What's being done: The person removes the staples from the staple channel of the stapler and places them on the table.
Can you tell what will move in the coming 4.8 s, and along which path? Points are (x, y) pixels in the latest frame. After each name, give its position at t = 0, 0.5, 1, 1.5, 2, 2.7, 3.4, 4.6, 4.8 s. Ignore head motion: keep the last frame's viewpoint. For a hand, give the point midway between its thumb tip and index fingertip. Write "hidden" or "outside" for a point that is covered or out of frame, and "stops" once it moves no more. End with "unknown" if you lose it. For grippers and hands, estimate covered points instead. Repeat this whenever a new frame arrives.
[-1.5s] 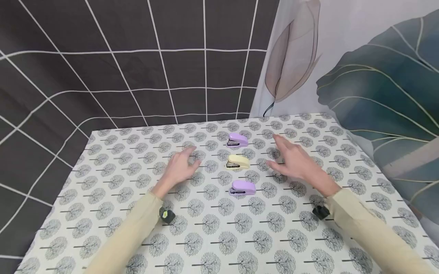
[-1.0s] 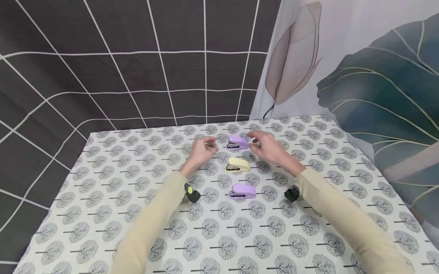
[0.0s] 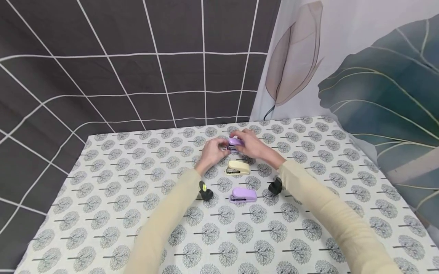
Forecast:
purple stapler: (235, 144) (234, 144) (239, 144) (241, 144) (243, 145) stops
right hand: (236, 143) (235, 142) (244, 139) (252, 138) (256, 139) (261, 142) (259, 129) (239, 150) (238, 149)

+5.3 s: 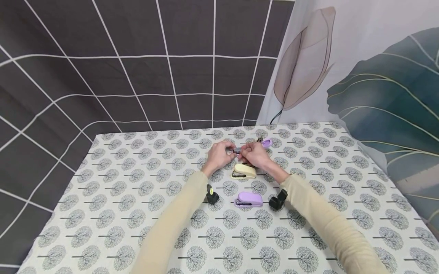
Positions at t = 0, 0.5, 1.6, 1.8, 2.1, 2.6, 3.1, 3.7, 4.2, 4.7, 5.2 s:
purple stapler: (251, 148) (250, 148) (241, 152) (243, 153) (249, 151) (253, 150) stops
strip of staples: hidden hidden (239, 146) (242, 143) (252, 137) (268, 136) (279, 140) (277, 149) (275, 152) stops
right hand: (244, 152) (242, 150) (245, 145) (248, 143) (259, 136) (275, 134) (286, 137) (284, 149) (281, 152) stops

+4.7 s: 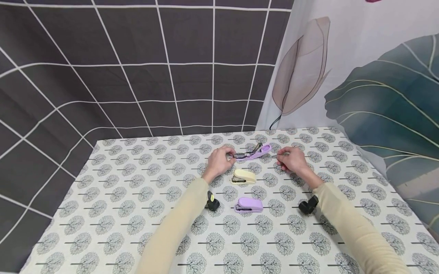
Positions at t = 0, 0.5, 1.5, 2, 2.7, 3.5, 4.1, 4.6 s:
left hand: (239, 157) (239, 157) (233, 158) (237, 175) (239, 181) stops
right hand: (281, 157) (281, 157) (265, 169) (249, 173) (243, 175) (243, 174) (253, 171) (259, 172)

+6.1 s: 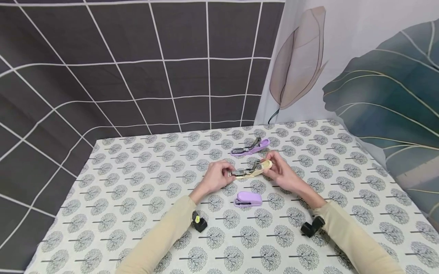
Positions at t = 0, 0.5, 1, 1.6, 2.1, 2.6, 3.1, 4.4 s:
yellow stapler: (251, 171) (252, 171) (253, 171) (243, 175) (251, 171) stops
right hand: (269, 168) (269, 169) (278, 157) (250, 173) (245, 176) (243, 177) (242, 176) (239, 173)

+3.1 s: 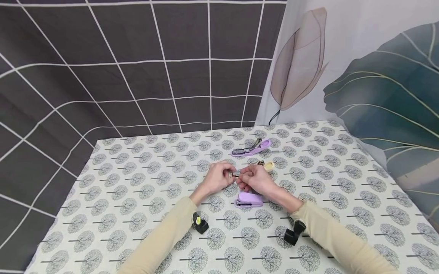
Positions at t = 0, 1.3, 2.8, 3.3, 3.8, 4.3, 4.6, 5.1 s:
yellow stapler: (252, 172) (253, 171) (243, 175) (249, 174) (252, 172) stops
strip of staples: hidden hidden (245, 165) (252, 164) (262, 162) (272, 160) (278, 159) (283, 163)
right hand: (243, 177) (240, 173) (252, 167) (259, 166) (268, 162) (280, 160) (286, 159) (291, 163)

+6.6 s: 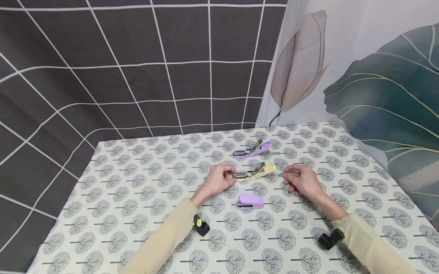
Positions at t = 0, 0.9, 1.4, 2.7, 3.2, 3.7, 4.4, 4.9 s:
left hand: (240, 178) (240, 178) (240, 178) (244, 206) stops
right hand: (288, 175) (288, 176) (290, 176) (248, 201) (245, 201) (246, 201) (255, 198) (265, 200)

